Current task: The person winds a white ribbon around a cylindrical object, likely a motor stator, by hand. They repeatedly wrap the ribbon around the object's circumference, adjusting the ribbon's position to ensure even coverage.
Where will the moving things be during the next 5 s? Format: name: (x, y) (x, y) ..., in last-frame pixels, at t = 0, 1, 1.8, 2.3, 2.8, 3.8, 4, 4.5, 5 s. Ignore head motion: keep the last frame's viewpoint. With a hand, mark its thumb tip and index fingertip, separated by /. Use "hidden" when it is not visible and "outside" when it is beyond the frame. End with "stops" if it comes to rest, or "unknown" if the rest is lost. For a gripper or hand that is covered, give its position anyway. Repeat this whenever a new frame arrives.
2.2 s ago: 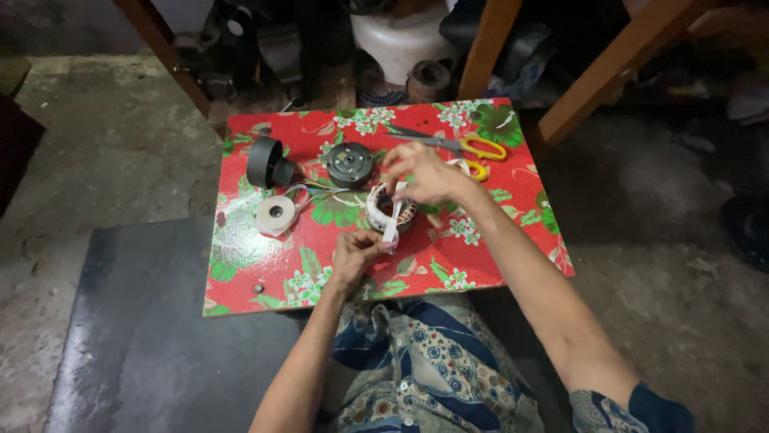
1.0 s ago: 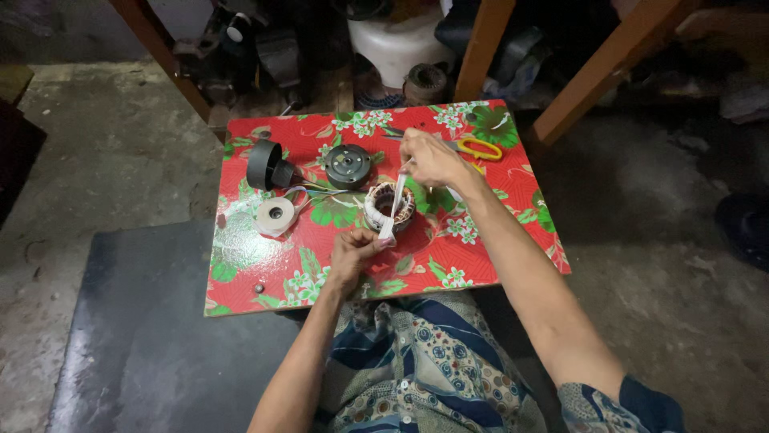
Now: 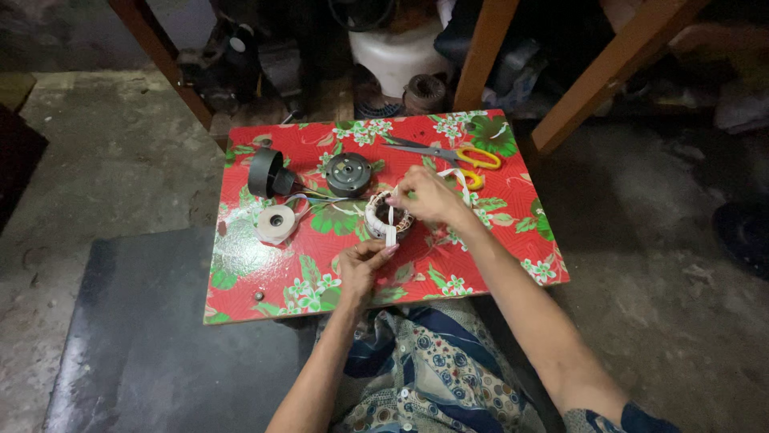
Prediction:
white ribbon strip: (392, 219) (394, 213) (390, 207) (393, 201) (395, 194) stops
left hand: (391, 251)/(388, 248) (391, 238)/(392, 236) (391, 237)/(382, 244) (392, 241)/(385, 237) (385, 199)/(382, 190) (388, 176)/(385, 178) stops
right hand: (389, 204)/(403, 199) (393, 208)/(402, 203) (390, 192)/(395, 184) (390, 185)/(395, 179) (397, 180)/(391, 171) (399, 183)/(409, 174) (396, 198)/(402, 180) (393, 210)/(393, 201) (395, 214)/(395, 207)

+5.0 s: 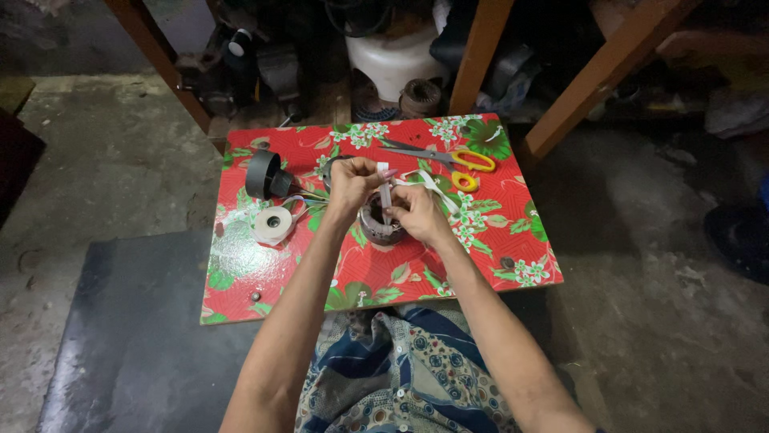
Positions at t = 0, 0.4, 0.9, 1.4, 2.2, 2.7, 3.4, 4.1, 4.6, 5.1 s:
left hand: (385, 173)/(380, 175) (388, 172)/(382, 172) (374, 207)/(368, 190) (392, 235)/(391, 218) (392, 233)/(386, 228) (393, 232)/(386, 225) (386, 231)/(388, 223) (384, 233)/(385, 227) (390, 218)/(381, 219) (389, 195)/(380, 191)
right hand: (388, 213)/(387, 206) (384, 215)/(380, 206) (384, 200)/(387, 203) (384, 198)/(390, 200) (388, 190)/(391, 189) (392, 186)/(395, 186) (392, 183)/(392, 184) (392, 183)/(391, 181) (383, 192)/(383, 189) (375, 178)/(375, 176)

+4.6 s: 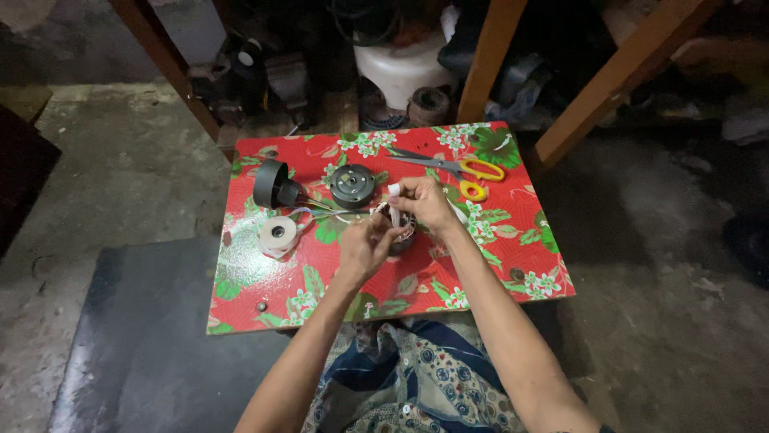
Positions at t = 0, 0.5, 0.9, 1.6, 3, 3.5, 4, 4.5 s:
white ribbon strip: (394, 204) (390, 192) (390, 183) (415, 189) (426, 203) stops
left hand: (397, 228)/(388, 229) (396, 204)/(386, 199) (394, 193)/(379, 197) (380, 189)/(375, 191) stops
right hand: (390, 200)/(390, 198) (382, 187)/(382, 185) (389, 167)/(388, 165) (434, 165)/(435, 159) (417, 247)/(417, 243) (413, 251)/(413, 249) (418, 242)/(420, 242) (416, 239)/(418, 240)

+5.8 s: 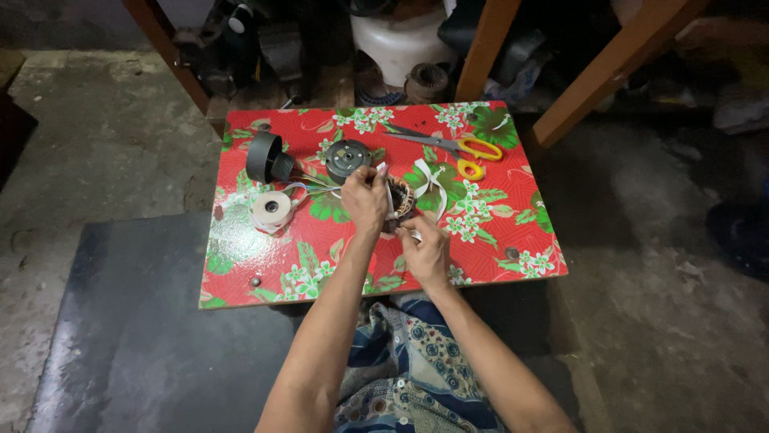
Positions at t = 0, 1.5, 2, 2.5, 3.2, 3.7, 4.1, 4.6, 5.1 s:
white ribbon strip: (429, 180) (429, 181) (431, 179) (417, 221) (425, 206) (415, 223) (421, 222) (418, 227) (416, 233)
left hand: (383, 168)/(376, 173) (383, 166)/(384, 171) (386, 175)/(386, 177) (385, 176)/(386, 177) (393, 180)/(391, 181) (403, 198)/(399, 193) (403, 219)/(403, 211) (414, 241)/(418, 232) (410, 249)/(415, 238)
right hand: (400, 229)/(405, 226) (407, 227)/(406, 221) (401, 223)/(417, 216) (416, 176)/(420, 164) (440, 188)/(437, 179) (399, 201)/(386, 185) (395, 214)/(393, 206) (391, 207)/(389, 197) (382, 198)/(387, 188)

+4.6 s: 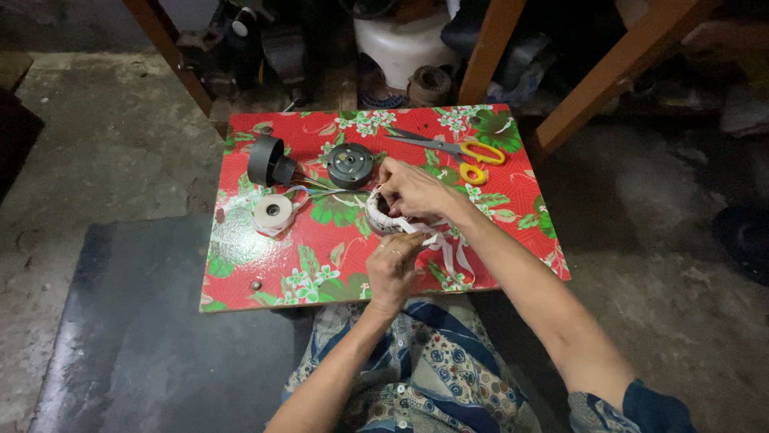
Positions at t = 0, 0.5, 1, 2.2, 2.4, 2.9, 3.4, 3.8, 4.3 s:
white ribbon strip: (421, 233) (419, 240) (407, 204) (414, 248) (413, 248) (403, 208) (420, 201) (402, 227) (400, 206)
left hand: (417, 247)/(421, 238) (413, 255)/(417, 245) (423, 256)/(419, 250) (406, 236)/(405, 236) stops
right hand: (394, 213)/(392, 203) (385, 204)/(390, 194) (426, 128)/(436, 122) (396, 211)/(401, 201) (398, 199)/(399, 197) (407, 124)/(420, 126) (464, 126)/(466, 123) (399, 215)/(401, 208) (398, 165)/(406, 158)

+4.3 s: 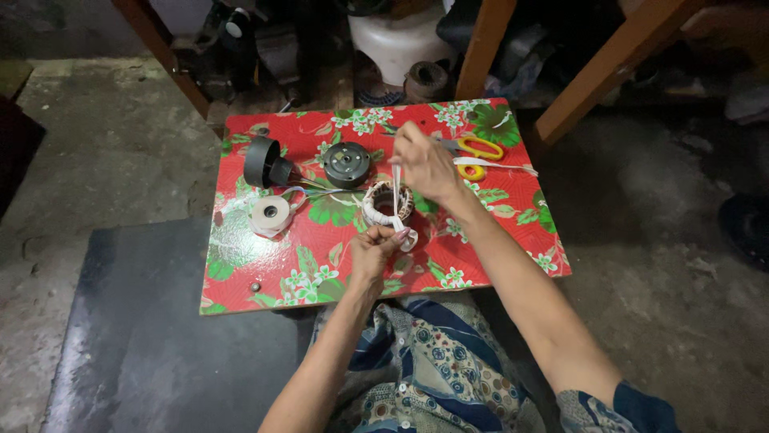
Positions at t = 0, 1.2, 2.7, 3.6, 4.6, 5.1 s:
white ribbon strip: (396, 202) (393, 170) (391, 200) (396, 190) (397, 187) (394, 182)
left hand: (402, 233)/(399, 237) (402, 227)/(397, 230) (400, 230)/(400, 228) (394, 222)/(395, 215) (402, 213)/(395, 209) (405, 208)/(395, 197)
right hand: (394, 161)/(401, 153) (400, 104)/(408, 100) (391, 198)/(394, 191) (394, 189)/(399, 183) stops

